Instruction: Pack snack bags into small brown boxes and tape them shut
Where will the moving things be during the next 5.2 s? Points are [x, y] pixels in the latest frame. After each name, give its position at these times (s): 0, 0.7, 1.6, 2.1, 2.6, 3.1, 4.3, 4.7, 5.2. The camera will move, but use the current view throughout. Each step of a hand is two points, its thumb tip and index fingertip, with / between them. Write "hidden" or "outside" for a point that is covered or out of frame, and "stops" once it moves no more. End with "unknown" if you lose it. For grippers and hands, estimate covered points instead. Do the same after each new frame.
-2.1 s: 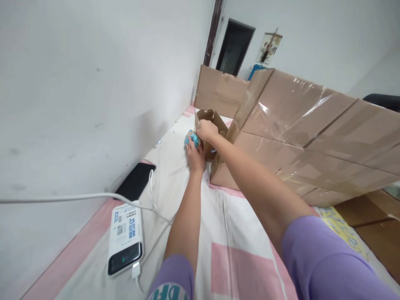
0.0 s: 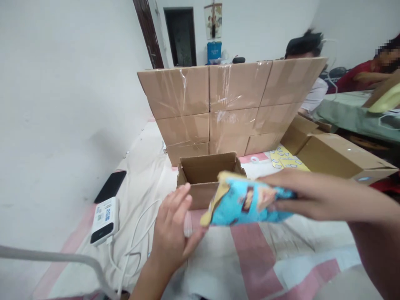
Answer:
small brown cardboard box: [209, 178] [211, 183] [217, 186] [216, 189] [215, 189] [214, 188] [213, 188] [214, 190] [216, 192]
blue snack bag: [247, 202] [205, 186] hidden hidden hidden hidden hidden hidden hidden
left hand: [203, 224]/[194, 199] [189, 199]/[190, 194] [194, 187]/[206, 175] [213, 202]/[210, 182] [213, 202]/[209, 182] [210, 205]/[210, 181] [207, 202]/[211, 179] unknown
right hand: [264, 205]/[259, 204] [212, 173]/[211, 164] [242, 185]/[238, 182] [239, 162]/[238, 166] [235, 159]/[234, 163] [241, 164]/[244, 167] [238, 170]/[240, 174] [240, 173]/[242, 173] [240, 175]/[242, 175]

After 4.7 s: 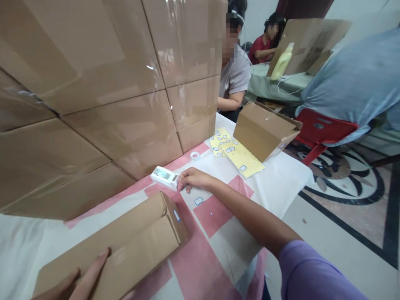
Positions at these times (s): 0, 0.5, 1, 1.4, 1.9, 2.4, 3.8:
small brown cardboard box: [122, 257] [126, 261] [130, 264] [131, 258] [133, 254] [132, 258] outside
strip of clear tape: hidden hidden hidden [182, 178] [182, 180] [192, 174] outside
right hand: [178, 183]/[179, 184] [180, 185]/[180, 186] [182, 184]/[184, 188] [186, 183]/[183, 175] [181, 184]/[178, 181] [188, 191]/[197, 153] [106, 260]/[98, 241]

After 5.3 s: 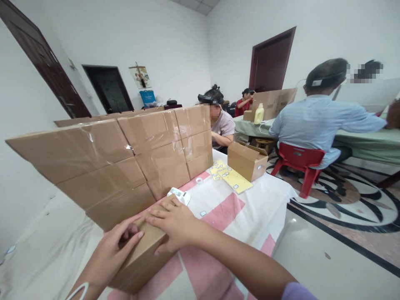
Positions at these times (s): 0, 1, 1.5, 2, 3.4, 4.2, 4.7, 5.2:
small brown cardboard box: [143, 254] [144, 245] [143, 246] [145, 246] [160, 273] [155, 261] [152, 263] [151, 267]
strip of clear tape: hidden [129, 229] [133, 227] hidden hidden [155, 251] stops
small white label sticker: hidden hidden hidden hidden hidden [218, 172] [200, 218] [195, 229]
left hand: [141, 231]/[141, 217] [136, 231]/[135, 212] [139, 232]/[139, 208] [140, 222]/[140, 209] [143, 248]/[146, 232] [137, 244]/[141, 235] [136, 245]/[138, 236] [136, 246]/[131, 241]
right hand: [152, 256]/[146, 217] [155, 252]/[145, 217] [155, 251]/[145, 217] [154, 252]/[145, 220] [195, 243]/[189, 216] [218, 176]/[216, 178] [204, 218]/[199, 219] [202, 230]/[196, 228]

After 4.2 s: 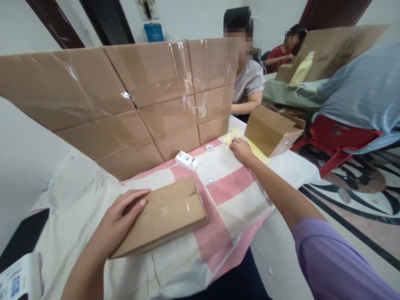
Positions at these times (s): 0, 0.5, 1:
small white label sticker: [233, 142] [208, 187] [203, 197]
left hand: [145, 201]/[149, 192] [144, 202]/[147, 194] [144, 203]/[141, 196]
right hand: [233, 146]/[229, 148] [213, 187]/[208, 187] [209, 198]/[204, 196]

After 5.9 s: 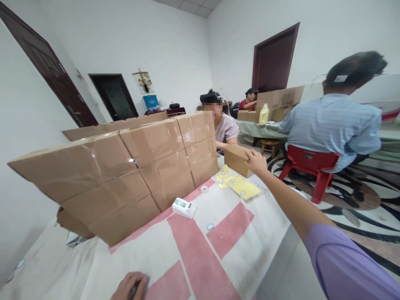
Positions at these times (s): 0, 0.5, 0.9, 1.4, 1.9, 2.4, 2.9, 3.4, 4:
small brown cardboard box: [74, 223] [74, 223] [74, 223] [74, 223] [74, 223] [74, 223] [74, 223] [64, 206] [59, 214]
green and white carton: [74, 239] [74, 239] [74, 239] [74, 239] [74, 239] [74, 239] [74, 239] [67, 228] [52, 231]

